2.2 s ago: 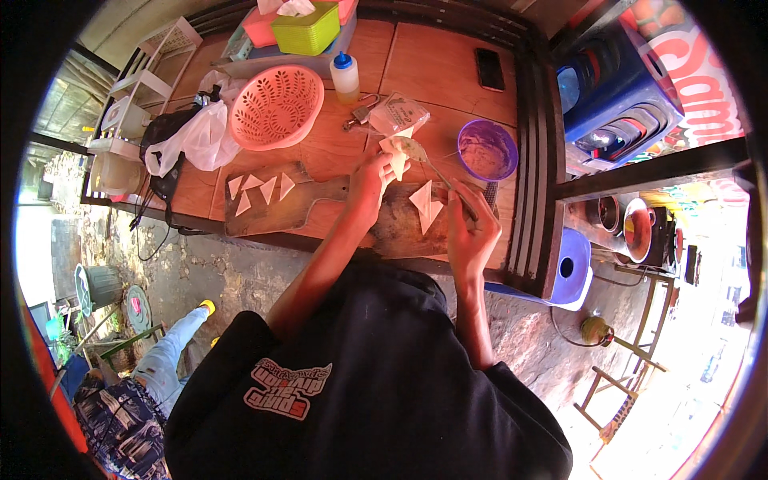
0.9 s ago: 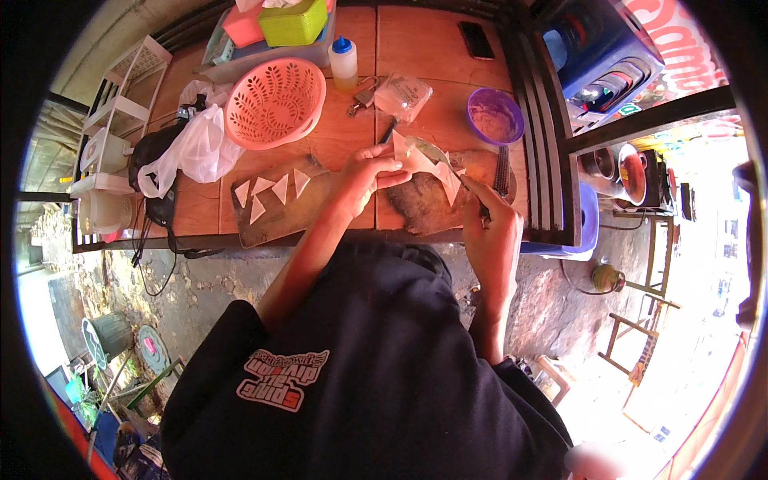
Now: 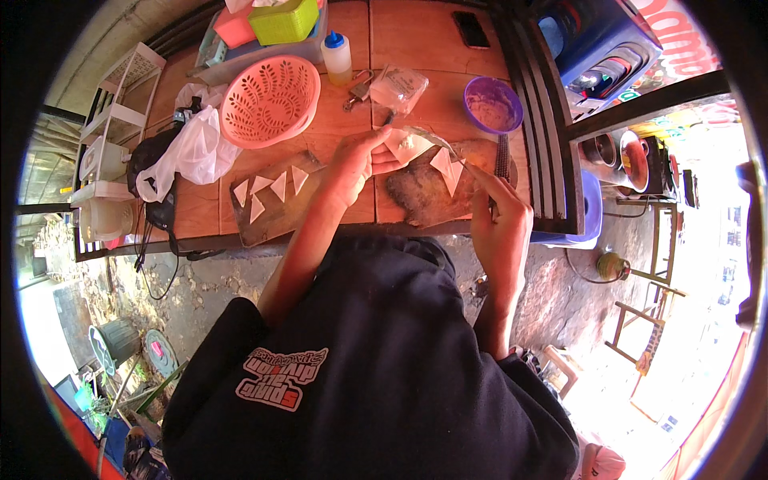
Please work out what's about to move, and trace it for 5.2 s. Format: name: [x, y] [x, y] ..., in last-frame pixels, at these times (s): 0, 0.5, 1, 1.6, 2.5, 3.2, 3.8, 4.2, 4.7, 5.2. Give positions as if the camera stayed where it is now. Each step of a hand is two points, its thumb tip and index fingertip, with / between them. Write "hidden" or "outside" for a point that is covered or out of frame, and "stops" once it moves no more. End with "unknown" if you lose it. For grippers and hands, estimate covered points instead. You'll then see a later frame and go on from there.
metal spoon: [454, 152] [450, 162] [456, 158] [473, 160] [443, 171] [436, 175] [435, 186] [457, 168] [455, 191] [457, 171]
triangular pastry wrapper: [407, 145] [407, 139] [407, 133] [399, 133] [406, 133] [414, 147] [420, 154] [414, 148] [414, 136] [407, 134]
left hand: [382, 126]/[400, 133] [381, 123]/[402, 127] [380, 122]/[402, 121] [371, 117]/[396, 115] [389, 122]/[398, 111] [385, 138]/[405, 142] [387, 135]/[408, 138] [385, 132]/[409, 137] [377, 129]/[399, 131] [375, 125]/[400, 124]
right hand: [482, 191]/[475, 167] [481, 192]/[473, 172] [484, 190]/[478, 169] [499, 191]/[490, 170] [468, 194]/[461, 176] [460, 200]/[454, 182] [466, 211]/[454, 196] [481, 200]/[473, 183] [484, 218]/[475, 197] [483, 201]/[475, 181]

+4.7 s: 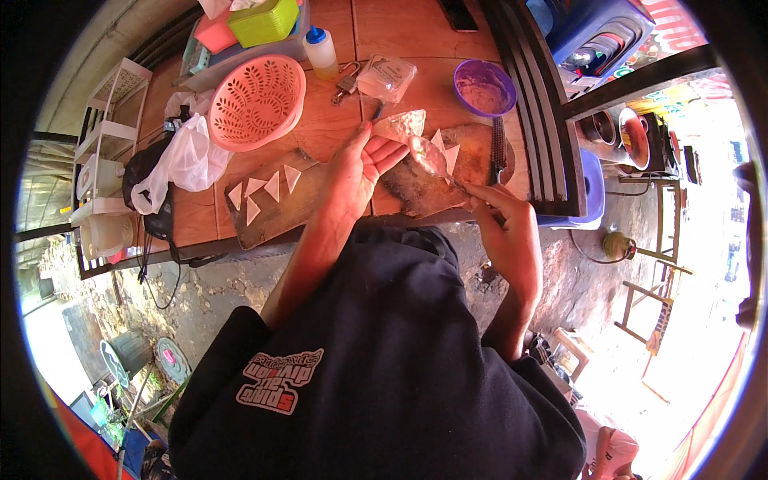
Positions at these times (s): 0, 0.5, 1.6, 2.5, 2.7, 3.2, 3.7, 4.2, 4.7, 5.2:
metal spoon: [448, 179] [449, 158] [416, 167] [415, 160] [420, 157] [425, 154] [425, 155] [420, 181] [444, 165] [464, 156]
triangular pastry wrapper: [402, 125] [395, 123] [407, 130] [415, 132] [420, 135] [407, 139] [395, 147] [390, 135] [389, 140] [392, 133]
left hand: [363, 121]/[386, 122] [360, 117]/[387, 114] [360, 117]/[395, 118] [369, 130]/[390, 123] [373, 131]/[392, 123] [377, 127]/[399, 124] [370, 136]/[387, 135] [364, 134]/[380, 130] [363, 133]/[385, 129] [359, 130]/[386, 125]
right hand: [479, 205]/[469, 183] [477, 188]/[467, 168] [441, 192]/[434, 174] [448, 185]/[432, 173] [451, 181]/[435, 171] [455, 180]/[436, 168] [453, 185]/[444, 172] [451, 200]/[443, 182] [475, 190]/[467, 174] [488, 182]/[483, 167]

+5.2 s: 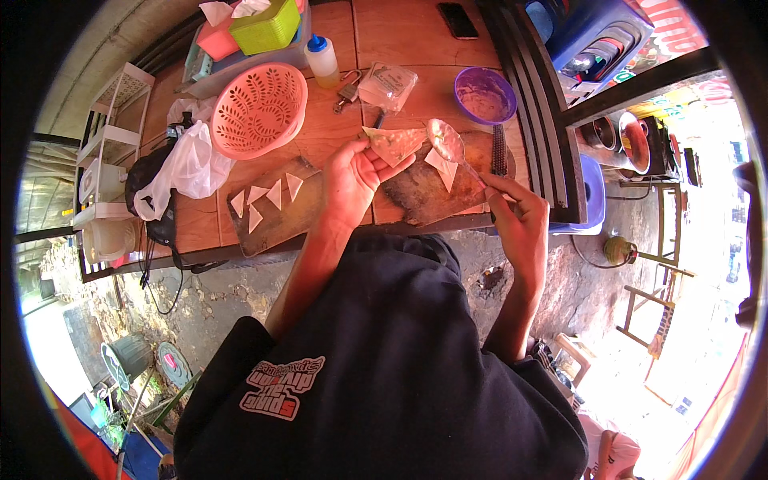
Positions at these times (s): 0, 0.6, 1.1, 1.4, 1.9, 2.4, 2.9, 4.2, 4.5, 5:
metal spoon: [464, 166] [479, 155] [510, 114] [519, 94] [496, 116] stops
triangular pastry wrapper: [394, 143] [390, 144] [393, 146] [394, 132] [398, 118] [409, 117] [419, 128] [417, 135] [419, 136] [412, 145]
left hand: [361, 140]/[387, 134] [360, 135]/[387, 132] [371, 136]/[382, 135] [367, 123]/[380, 120] [369, 101]/[384, 97] [367, 105]/[382, 98] [384, 123]/[393, 118] [404, 140]/[410, 135] [405, 141]/[410, 137] [399, 142]/[404, 136]
right hand: [489, 191]/[484, 176] [501, 188]/[496, 172] [535, 153]/[528, 133] [532, 120]/[527, 112] [498, 114]/[505, 111] [440, 160]/[424, 131] [450, 152]/[444, 133] [431, 161]/[431, 138] [427, 164]/[424, 140] [433, 169]/[445, 142]

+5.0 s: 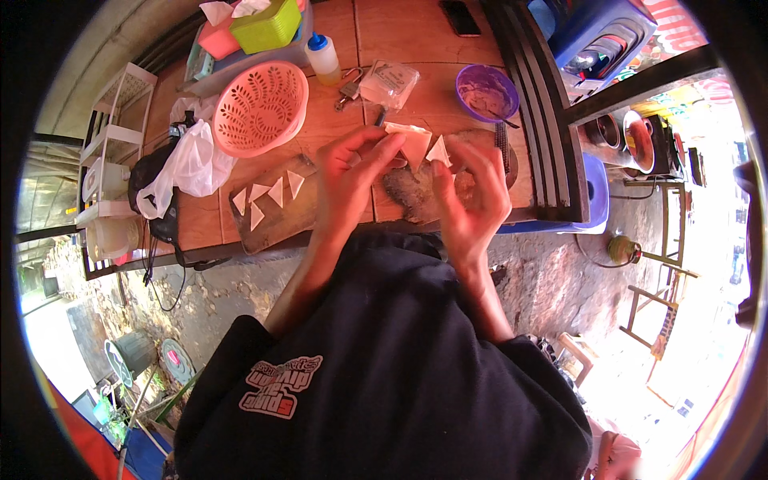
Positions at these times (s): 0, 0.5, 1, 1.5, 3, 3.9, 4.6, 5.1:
triangular pastry wrapper: [410, 143] [418, 148] [418, 148] [424, 150] [447, 139] [437, 142] [410, 155] [308, 185]
left hand: [397, 140]/[402, 134] [404, 153]/[410, 141] [400, 151]/[407, 141] [403, 148]/[410, 133] [426, 169]/[424, 158] [421, 169]/[420, 151] [406, 166]/[404, 149] [310, 187]/[300, 177]
right hand: [432, 168]/[443, 140] [427, 168]/[429, 147] [428, 169]/[429, 154] [433, 171]/[434, 155] [451, 158]/[448, 145] [434, 160]/[436, 145] [420, 172]/[427, 153] [445, 159]/[444, 150]

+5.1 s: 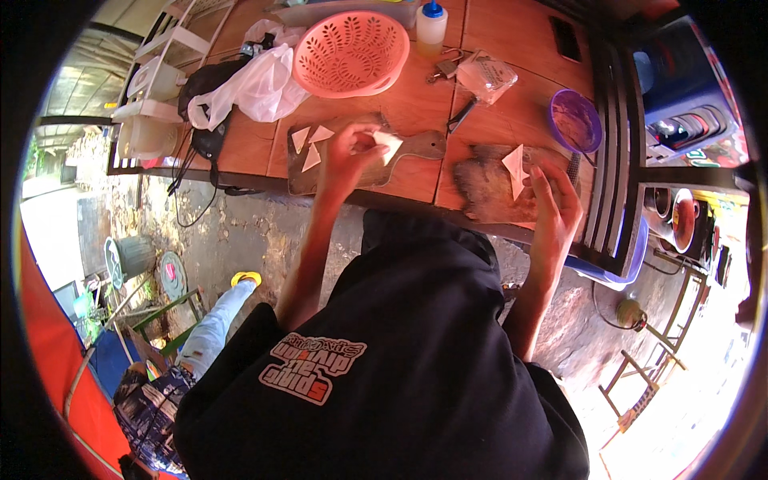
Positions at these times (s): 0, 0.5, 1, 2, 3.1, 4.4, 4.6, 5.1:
triangular pastry wrapper: [388, 145] [332, 174] stops
triangular pastry wrapper: [514, 160] [514, 160] [514, 160] [514, 160] [514, 160] [527, 132] [517, 132] [523, 137]
left hand: [384, 148]/[376, 134] [332, 170]/[316, 163] [313, 159]/[302, 159] [526, 190]/[515, 113] [450, 164]/[456, 154] [500, 129]/[500, 123] [488, 129]/[492, 122] [499, 134]/[508, 127]
right hand: [535, 172]/[535, 163] [516, 165]/[515, 155] [536, 169]/[529, 166] [516, 153]/[546, 125] [497, 147]/[466, 139] [519, 150]/[525, 135] [504, 153]/[512, 138] [519, 151]/[525, 146]

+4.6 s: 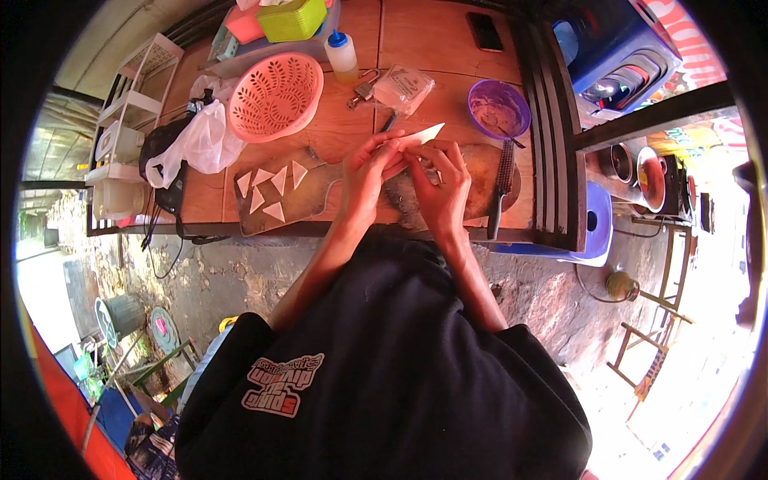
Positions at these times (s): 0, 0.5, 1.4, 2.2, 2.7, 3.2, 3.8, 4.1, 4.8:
metal spoon: [508, 136] [508, 136] [508, 136] [508, 136] [508, 135] [520, 124] [513, 134] [505, 129] [532, 112]
triangular pastry wrapper: [421, 136] [424, 139] [410, 154] [423, 155] [403, 153] [434, 121] [446, 122] [450, 120] [433, 115]
left hand: [392, 140]/[399, 133] [398, 142]/[410, 133] [394, 151]/[404, 141] [395, 152]/[408, 156] [410, 155]/[412, 151] [442, 129]/[418, 102] [449, 119]/[443, 115] [451, 113]/[451, 117] [426, 112]/[424, 109]
right hand: [411, 158]/[416, 143] [424, 153]/[431, 147] [431, 158]/[427, 154] [435, 167]/[437, 158] [506, 139]/[491, 150] [523, 132]/[521, 126] [518, 142]/[517, 138] [513, 131]/[510, 127] [536, 129]/[528, 120]

